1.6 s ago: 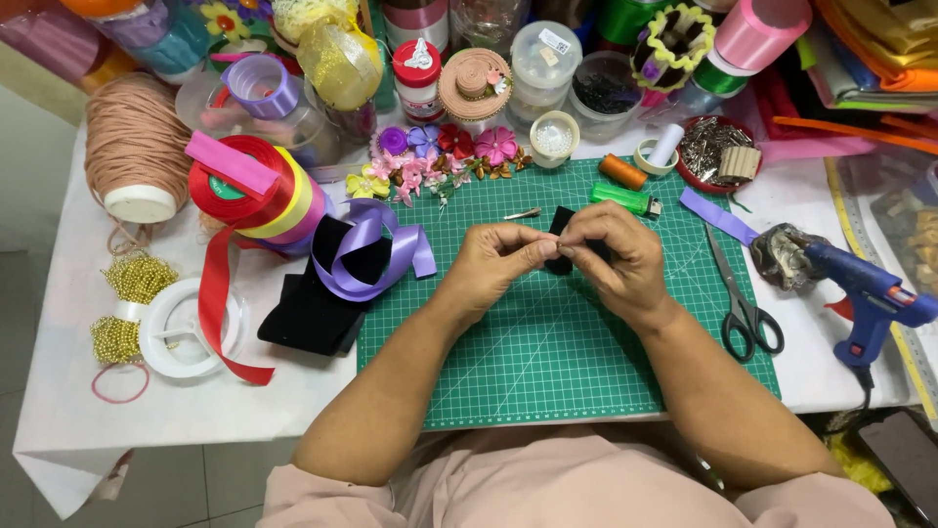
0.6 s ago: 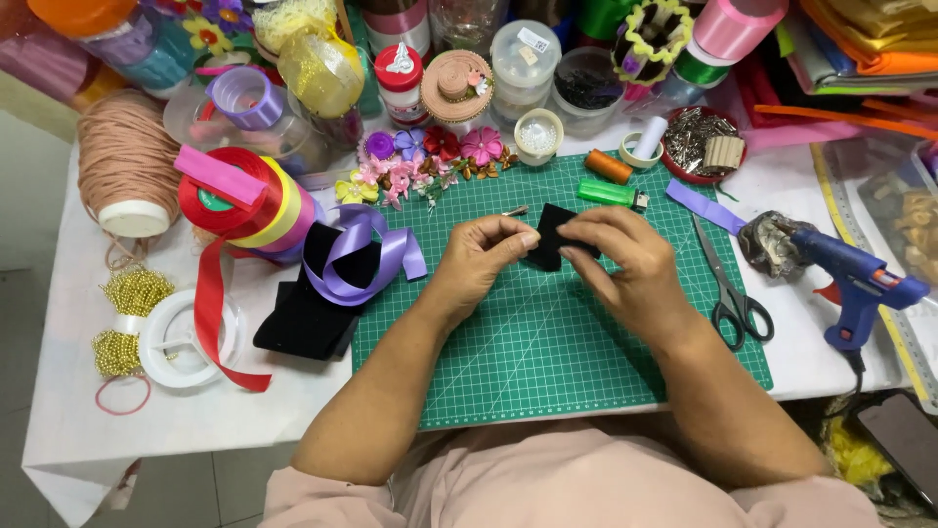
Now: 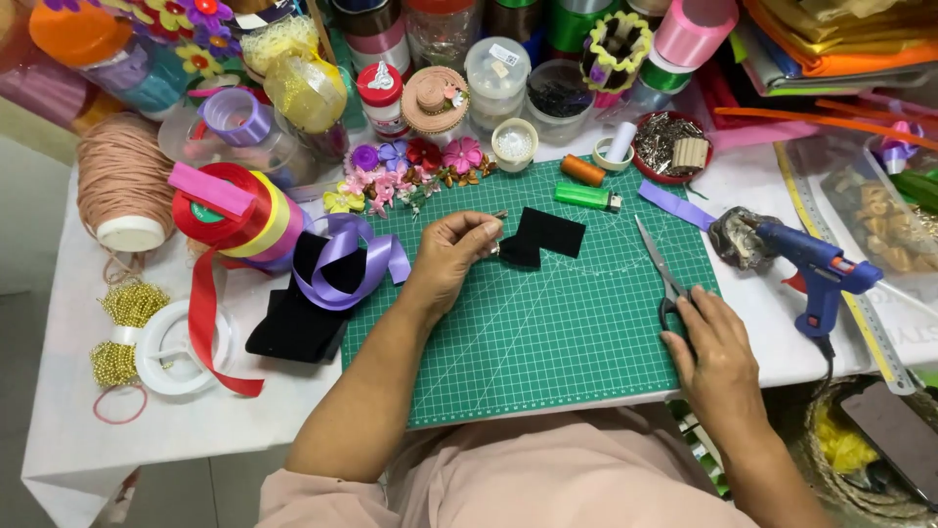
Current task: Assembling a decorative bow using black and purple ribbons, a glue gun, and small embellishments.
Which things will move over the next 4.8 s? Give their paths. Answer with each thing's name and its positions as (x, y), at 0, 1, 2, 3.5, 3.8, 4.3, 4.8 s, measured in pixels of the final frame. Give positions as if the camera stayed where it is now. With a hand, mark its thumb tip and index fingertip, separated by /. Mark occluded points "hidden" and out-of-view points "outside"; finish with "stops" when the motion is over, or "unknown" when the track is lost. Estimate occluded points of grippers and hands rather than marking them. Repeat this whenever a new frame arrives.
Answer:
long purple satin ribbon: (349, 264) (349, 264) (355, 250) (462, 180) (473, 146) (447, 143) (528, 109)
black-handled scissors: (673, 289) (664, 270) (725, 305) stops
left hand: (496, 227)/(501, 226) (514, 135)/(515, 139) (401, 282)/(364, 269) (460, 159)/(455, 55) (472, 167)/(491, 119) (437, 165)/(456, 142) (371, 197)/(377, 218)
right hand: (666, 335)/(680, 300) (629, 312)/(634, 287) unknown

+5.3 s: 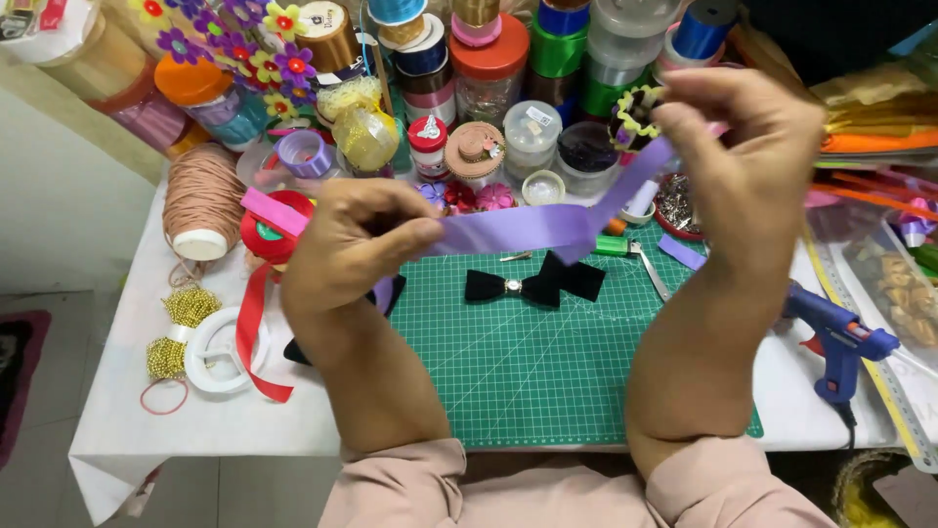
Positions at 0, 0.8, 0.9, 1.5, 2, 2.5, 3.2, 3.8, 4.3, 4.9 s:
long purple satin ribbon: (542, 229) (581, 149) (561, 190) (583, 229) (580, 248) (524, 254) (539, 259) (568, 253) (566, 253) (546, 257)
left hand: (439, 228)/(439, 233) (429, 152)/(441, 172) (455, 149)/(475, 165) (530, 169)/(511, 91) (496, 131)/(487, 114) (547, 176)/(517, 104) (550, 183)/(511, 90) (292, 135)/(259, 94) (545, 183)/(527, 115) (530, 167)/(505, 91)
right hand: (669, 110)/(666, 81) (625, 111)/(641, 60) (537, 166)/(547, 104) (584, 116)/(585, 119) (538, 164)/(534, 155) (530, 145)/(524, 138) (517, 176)/(531, 163) (558, 169)/(569, 158) (549, 181)/(570, 156) (530, 191)/(547, 163)

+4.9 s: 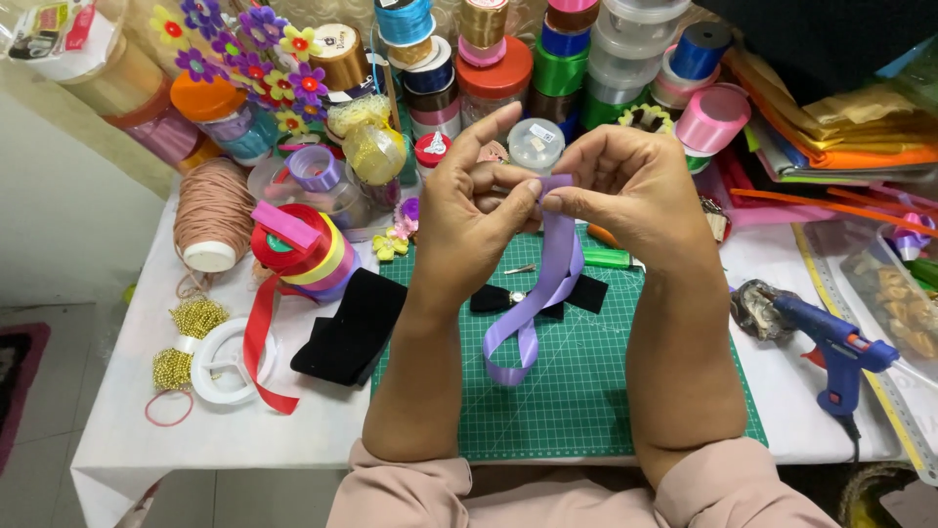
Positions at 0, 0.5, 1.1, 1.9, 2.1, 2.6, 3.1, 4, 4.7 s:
long purple satin ribbon: (554, 267) (565, 260) (567, 263) (533, 264) (521, 264) (515, 263) (516, 262) (547, 262) (560, 262)
left hand: (539, 180)/(515, 108) (530, 168)/(499, 100) (515, 156)/(483, 96) (498, 160)/(463, 91) (492, 161)/(451, 90) (488, 162)/(447, 93) (506, 166)/(448, 92) (531, 168)/(469, 86) (534, 166)/(508, 131)
right hand: (539, 202)/(555, 177) (542, 171)/(543, 164) (536, 156)/(543, 139) (526, 168)/(524, 164) (527, 176)/(514, 167) (519, 182)/(504, 170) (524, 174)/(509, 167) (535, 166)/(535, 172) (532, 161)/(538, 162)

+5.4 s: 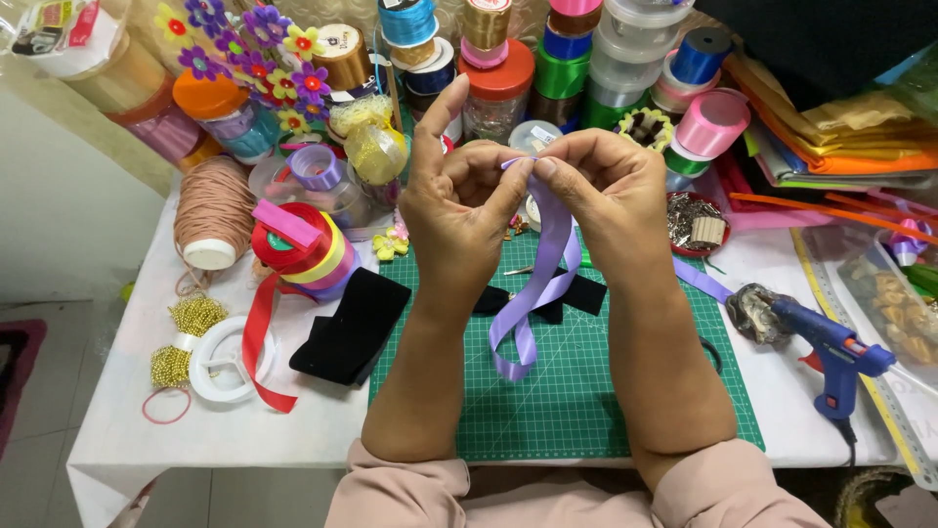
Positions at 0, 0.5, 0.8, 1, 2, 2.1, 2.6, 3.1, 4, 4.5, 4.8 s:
long purple satin ribbon: (547, 264) (541, 264) (522, 264) (529, 265) (500, 264) (497, 264) (487, 264) (516, 325) (508, 264) (511, 263) (516, 263)
left hand: (530, 161)/(480, 99) (544, 178)/(472, 83) (558, 173)/(491, 85) (551, 167)/(533, 124) (512, 156)/(451, 83) (508, 156)/(448, 85) (518, 169)/(435, 81) (536, 165)/(440, 78) (550, 174)/(448, 80) (545, 173)/(454, 82) (549, 178)/(464, 80)
right hand: (538, 159)/(540, 159) (539, 170)/(540, 153) (560, 154)/(561, 155) (560, 149)/(562, 150) (528, 163)/(527, 157) (527, 163)/(525, 157) (544, 162)/(525, 148) (542, 164)/(538, 158) (554, 158)/(557, 161) (550, 162)/(550, 157) (553, 159)/(558, 161)

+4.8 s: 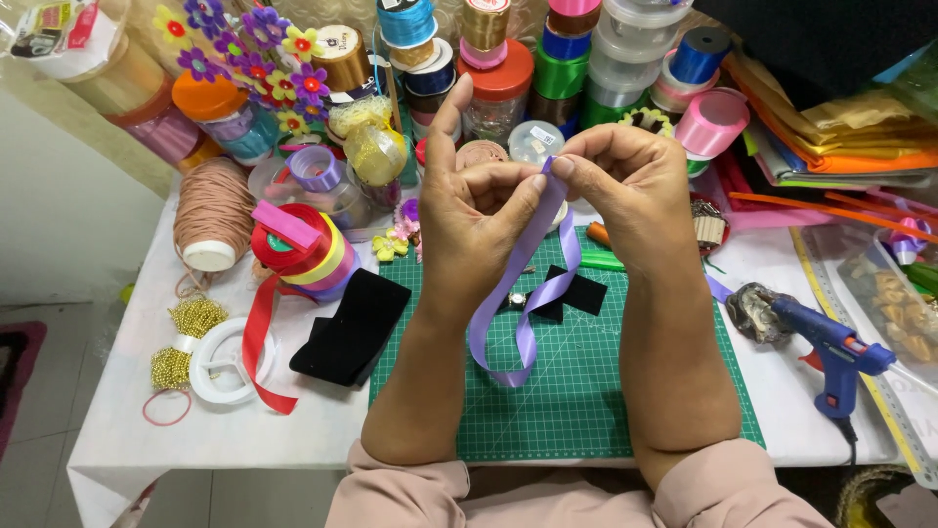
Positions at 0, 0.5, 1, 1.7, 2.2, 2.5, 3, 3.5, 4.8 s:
long purple satin ribbon: (516, 264) (519, 264) (517, 264) (512, 263) (516, 264) (561, 263) (555, 262) (554, 263) (573, 262)
left hand: (549, 178)/(463, 81) (553, 180)/(465, 81) (551, 184)/(468, 81) (543, 172)/(450, 76) (539, 168)/(461, 84) (545, 179)/(471, 81) (536, 166)/(517, 125) (543, 170)/(534, 142) (508, 165)/(460, 99)
right hand: (553, 160)/(557, 162) (551, 162)/(553, 162) (557, 160)/(563, 166) (552, 160)/(552, 166) (545, 163)/(544, 155) (548, 169)/(546, 173) (541, 158)/(539, 156) (539, 158)/(538, 156) (536, 182)/(536, 168)

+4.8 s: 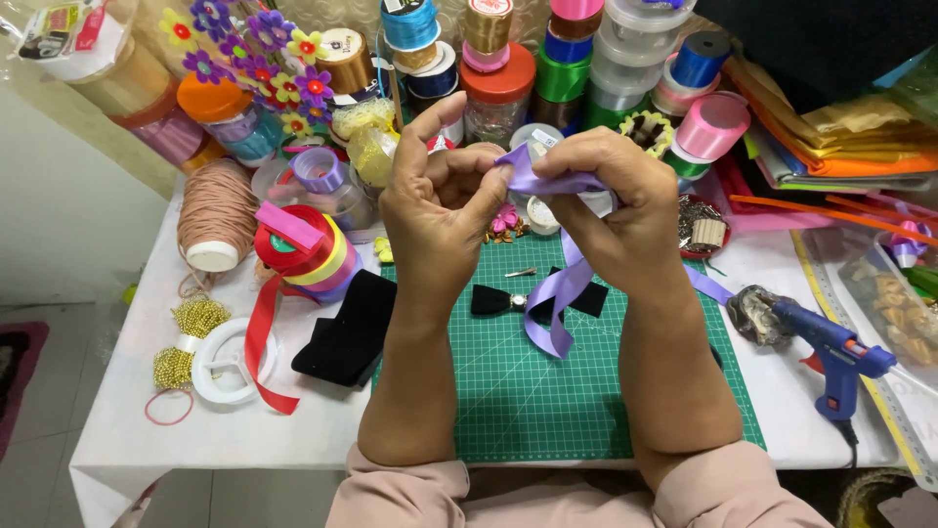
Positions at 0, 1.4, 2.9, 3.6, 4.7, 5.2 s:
long purple satin ribbon: (575, 264) (525, 265) (554, 289) (557, 286) (561, 253) (543, 264)
left hand: (510, 167)/(462, 102) (544, 200)/(511, 118) (519, 158)/(441, 102) (516, 164)/(434, 116) (519, 160)/(462, 111) (532, 168)/(494, 108)
right hand: (538, 184)/(537, 171) (555, 171)/(547, 167) (544, 161)/(562, 169) (544, 165)/(551, 162) (562, 158)/(546, 153) (543, 174)/(566, 154)

